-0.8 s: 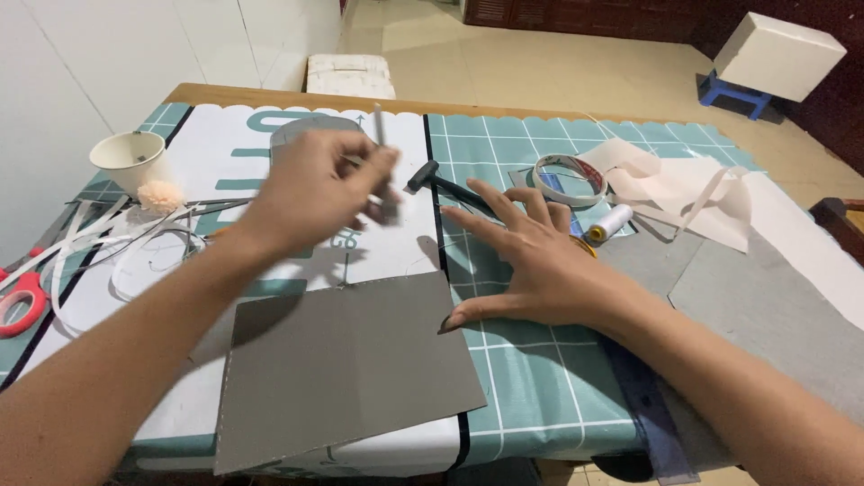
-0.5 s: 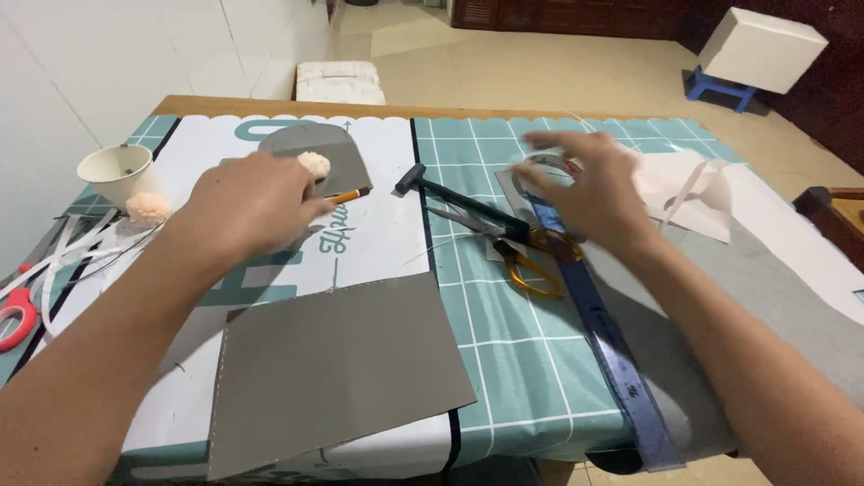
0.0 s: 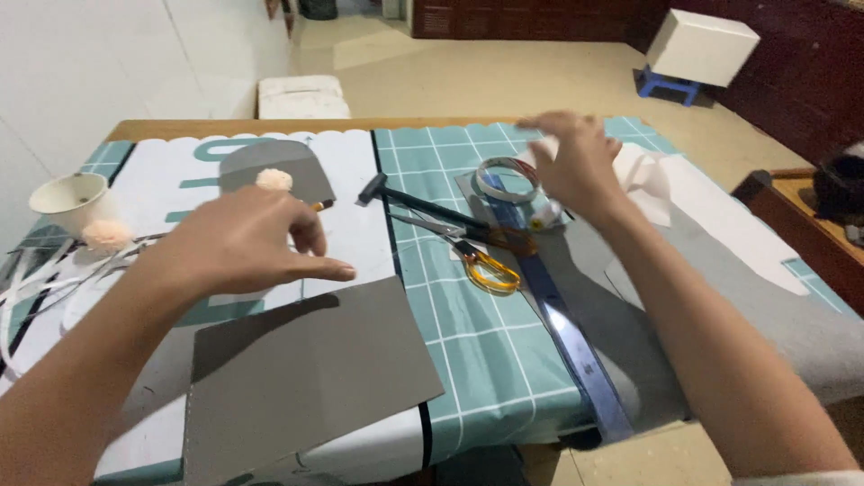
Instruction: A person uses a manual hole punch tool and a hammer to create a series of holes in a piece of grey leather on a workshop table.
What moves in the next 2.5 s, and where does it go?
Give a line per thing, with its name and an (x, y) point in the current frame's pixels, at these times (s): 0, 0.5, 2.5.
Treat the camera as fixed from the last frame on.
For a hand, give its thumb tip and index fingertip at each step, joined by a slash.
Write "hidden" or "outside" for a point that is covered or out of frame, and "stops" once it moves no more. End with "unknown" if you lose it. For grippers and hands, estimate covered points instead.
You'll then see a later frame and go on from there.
metal pronged hole punch: (301, 202) (287, 218) (287, 218)
left hand: (355, 276)/(314, 262) (335, 326)/(315, 307) (669, 435)/(578, 402)
right hand: (530, 147)/(517, 123) (531, 177)/(535, 167) (549, 165)/(544, 171)

